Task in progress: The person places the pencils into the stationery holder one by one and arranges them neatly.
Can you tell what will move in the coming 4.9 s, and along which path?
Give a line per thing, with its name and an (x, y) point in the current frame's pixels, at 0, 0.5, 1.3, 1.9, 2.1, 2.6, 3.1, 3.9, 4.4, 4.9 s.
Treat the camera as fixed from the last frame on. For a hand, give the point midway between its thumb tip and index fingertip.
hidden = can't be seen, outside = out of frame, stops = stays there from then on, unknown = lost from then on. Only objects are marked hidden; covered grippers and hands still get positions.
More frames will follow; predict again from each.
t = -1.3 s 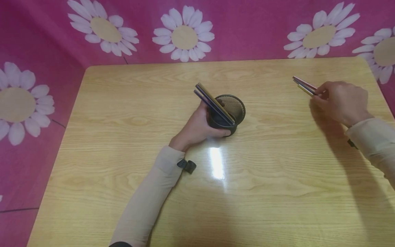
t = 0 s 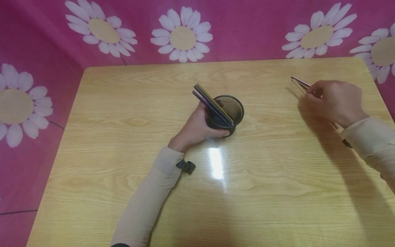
yellow pencil: (303, 91) (288, 91) (272, 95) (265, 95) (261, 92) (252, 78) (239, 73) (220, 93) (216, 96) (212, 97)
right hand: (306, 96) (292, 94) (270, 90) (265, 87) (263, 87) (256, 78) (243, 72) (223, 89) (220, 94) (217, 97)

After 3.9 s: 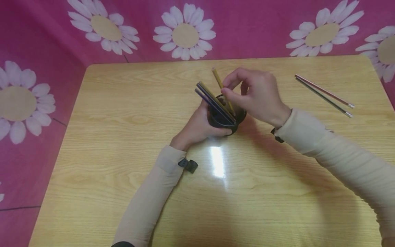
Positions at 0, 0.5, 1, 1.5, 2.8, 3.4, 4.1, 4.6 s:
yellow pencil: (223, 92) (219, 95) (215, 96) (215, 97) (218, 100) stops
right hand: (226, 89) (223, 93) (220, 96) (221, 94) (281, 84) (301, 84) (309, 84) (311, 87)

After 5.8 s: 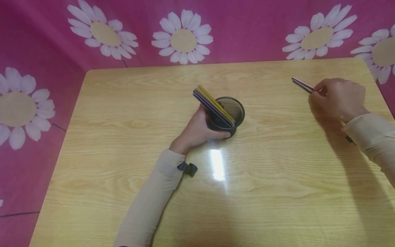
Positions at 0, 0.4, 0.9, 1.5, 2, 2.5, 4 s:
dark green pencil: (307, 91) (308, 91) (307, 90) (308, 90) (297, 92) (285, 95) (253, 98)
right hand: (312, 94) (313, 95) (312, 95) (311, 95) (299, 94) (287, 97) (254, 95)

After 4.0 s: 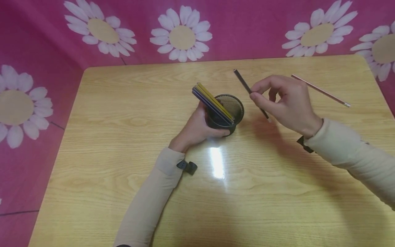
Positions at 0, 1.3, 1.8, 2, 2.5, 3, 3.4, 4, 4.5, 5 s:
dark green pencil: (252, 95) (219, 90) (214, 100) (213, 101) (210, 103) (210, 103) (213, 104) stops
right hand: (253, 93) (223, 92) (219, 102) (218, 105) (215, 110) (215, 110) (229, 96) (263, 85) (289, 77) (301, 75)

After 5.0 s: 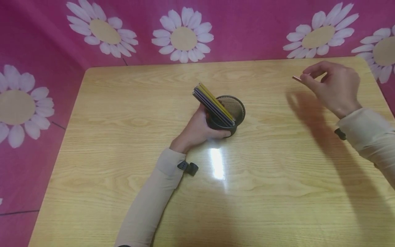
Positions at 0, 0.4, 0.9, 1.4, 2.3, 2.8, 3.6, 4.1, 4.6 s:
red pencil: (298, 80) (298, 80) (298, 80) (308, 85) (308, 84) (288, 85) (273, 85) (254, 88) (241, 84)
right hand: (302, 77) (309, 76) (311, 82) (313, 87) (311, 89) (289, 86) (274, 83) (258, 88) (246, 87)

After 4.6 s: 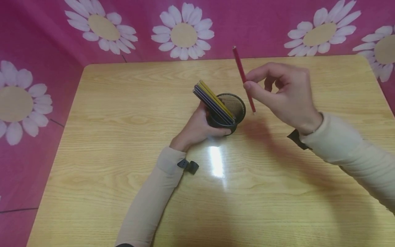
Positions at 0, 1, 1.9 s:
red pencil: (244, 80) (223, 93) (213, 99)
right hand: (247, 85) (227, 95) (220, 100)

